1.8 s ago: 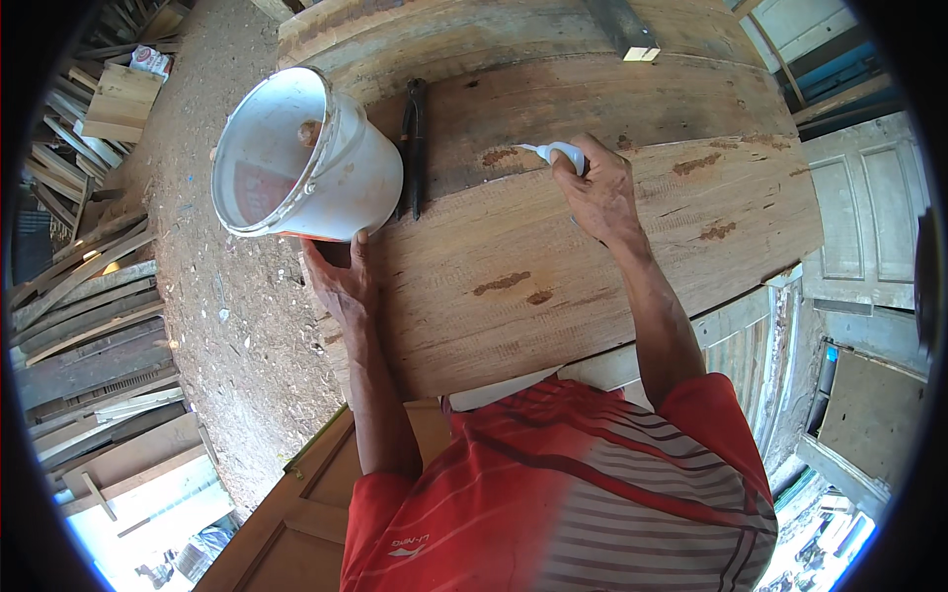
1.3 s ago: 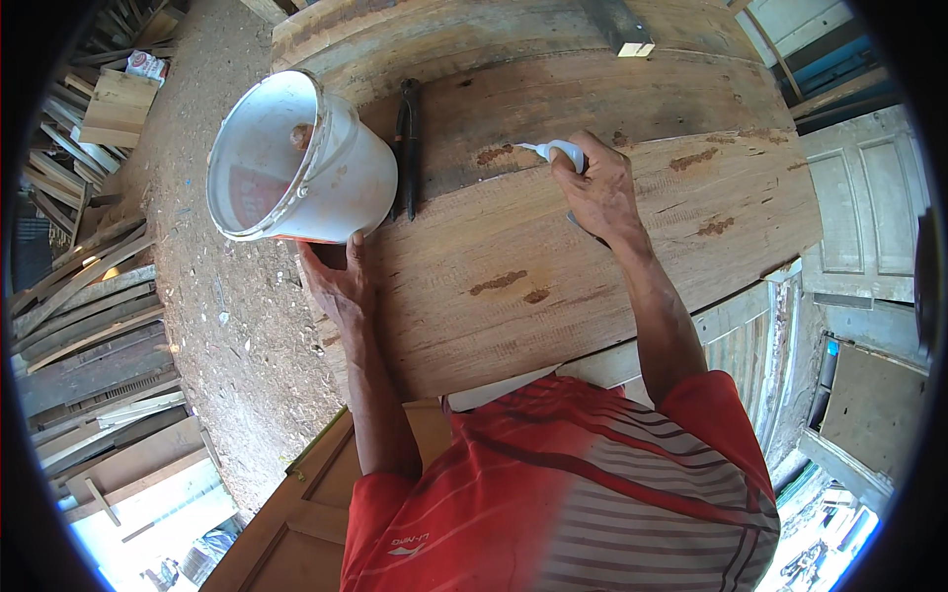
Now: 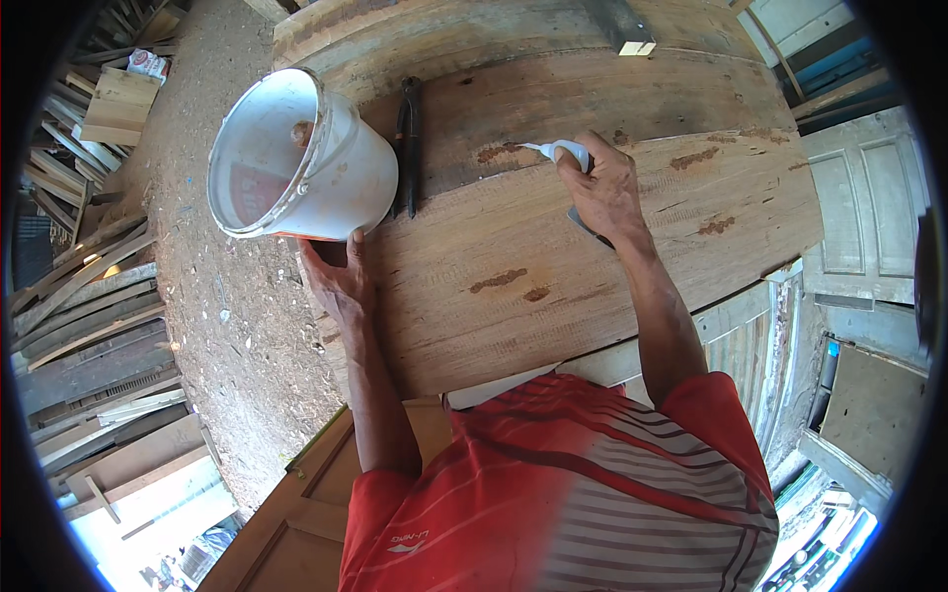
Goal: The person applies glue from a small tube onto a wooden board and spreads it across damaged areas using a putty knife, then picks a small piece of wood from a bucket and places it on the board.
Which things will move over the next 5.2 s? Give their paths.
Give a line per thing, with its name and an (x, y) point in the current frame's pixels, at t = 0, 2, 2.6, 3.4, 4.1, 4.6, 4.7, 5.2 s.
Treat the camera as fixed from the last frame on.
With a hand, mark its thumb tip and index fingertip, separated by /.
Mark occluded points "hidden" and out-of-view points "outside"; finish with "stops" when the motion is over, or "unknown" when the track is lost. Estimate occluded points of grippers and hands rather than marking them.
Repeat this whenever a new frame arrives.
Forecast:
small white glue bottle: (566, 152) (574, 162) (573, 165) (578, 165) (583, 164) (585, 165) (584, 165) (570, 158)
right hand: (558, 154)/(569, 157) (568, 162)/(579, 170) (567, 164)/(578, 171) (573, 166)/(584, 171) (577, 165)/(590, 174) (579, 165)/(590, 174) (579, 165)/(589, 172) (564, 161)/(575, 163)

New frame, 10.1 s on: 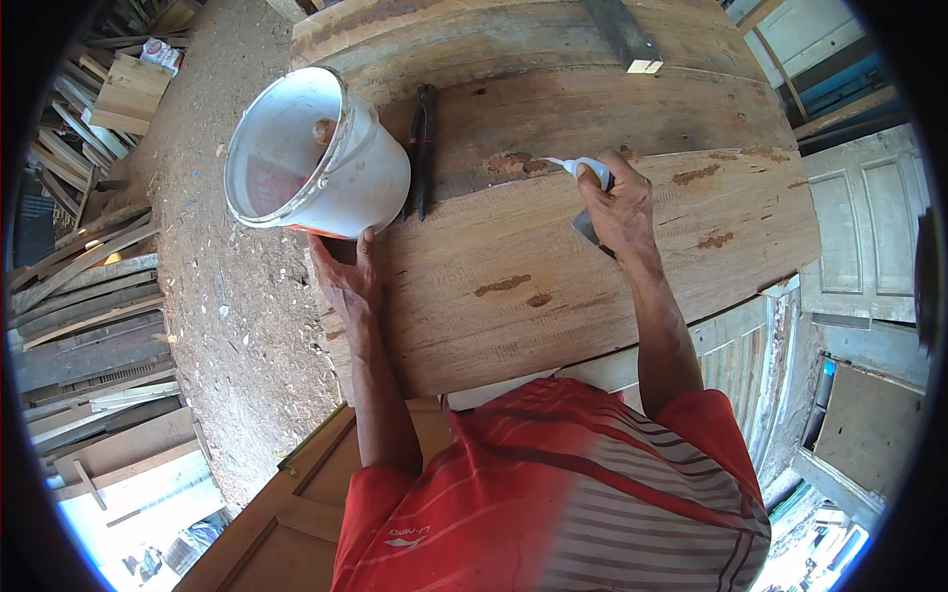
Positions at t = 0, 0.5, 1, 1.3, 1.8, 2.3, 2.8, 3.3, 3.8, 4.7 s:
small white glue bottle: (587, 169) (575, 168) (556, 168) (554, 170) (574, 217) (680, 242) (679, 258) (689, 268) stops
putty knife with wooden handle: (595, 237) (595, 237) (595, 237) (595, 237) (595, 237) (595, 237) (595, 237) (595, 237) (635, 251) (651, 183)
left hand: (372, 230)/(306, 225) (371, 230)/(307, 224) (371, 230)/(306, 227) (368, 230)/(309, 224) (363, 229)/(301, 224) (360, 227)/(302, 222) (356, 228)/(303, 222) (362, 228)/(302, 221) (346, 266)/(290, 244) (348, 290)/(311, 276)
right hand: (581, 170)/(592, 178) (570, 170)/(582, 176) (549, 169)/(562, 172) (547, 172)/(558, 173) (570, 224)/(568, 223) (675, 253)/(682, 242) (667, 269)/(682, 255) (646, 304)/(668, 286) (623, 285)/(638, 248) (643, 202)/(651, 183)

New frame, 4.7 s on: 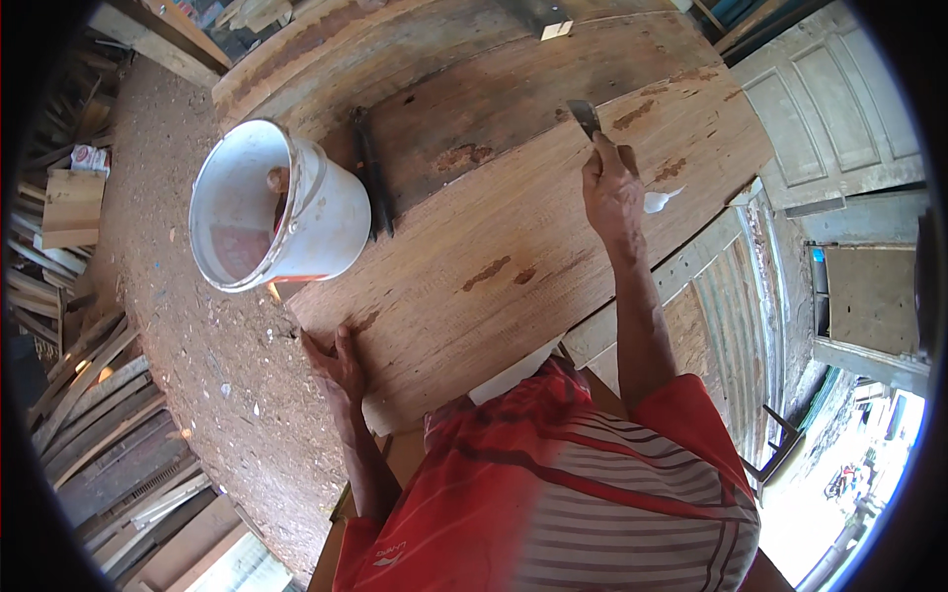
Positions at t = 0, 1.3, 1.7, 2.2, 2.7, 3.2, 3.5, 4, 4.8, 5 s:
putty knife with wooden handle: (595, 136) (556, 228) (549, 239) (535, 233) (538, 240) stops
left hand: (341, 326)/(300, 325) (316, 329)/(291, 328) (315, 330)/(289, 329) (326, 331)/(298, 331) (344, 325)/(312, 329) (361, 316)/(323, 320) (359, 317)/(316, 320) (358, 319)/(321, 321) (345, 325)/(318, 325) (342, 329)/(317, 330)
right hand: (593, 156)/(595, 136) (541, 260)/(547, 230) (538, 258)/(540, 233) (532, 244)/(536, 218) (224, 210)/(218, 195) (317, 186)/(320, 182) (331, 150)/(335, 144) (335, 154)/(335, 150) (221, 157)/(222, 151) (309, 64)/(314, 59)

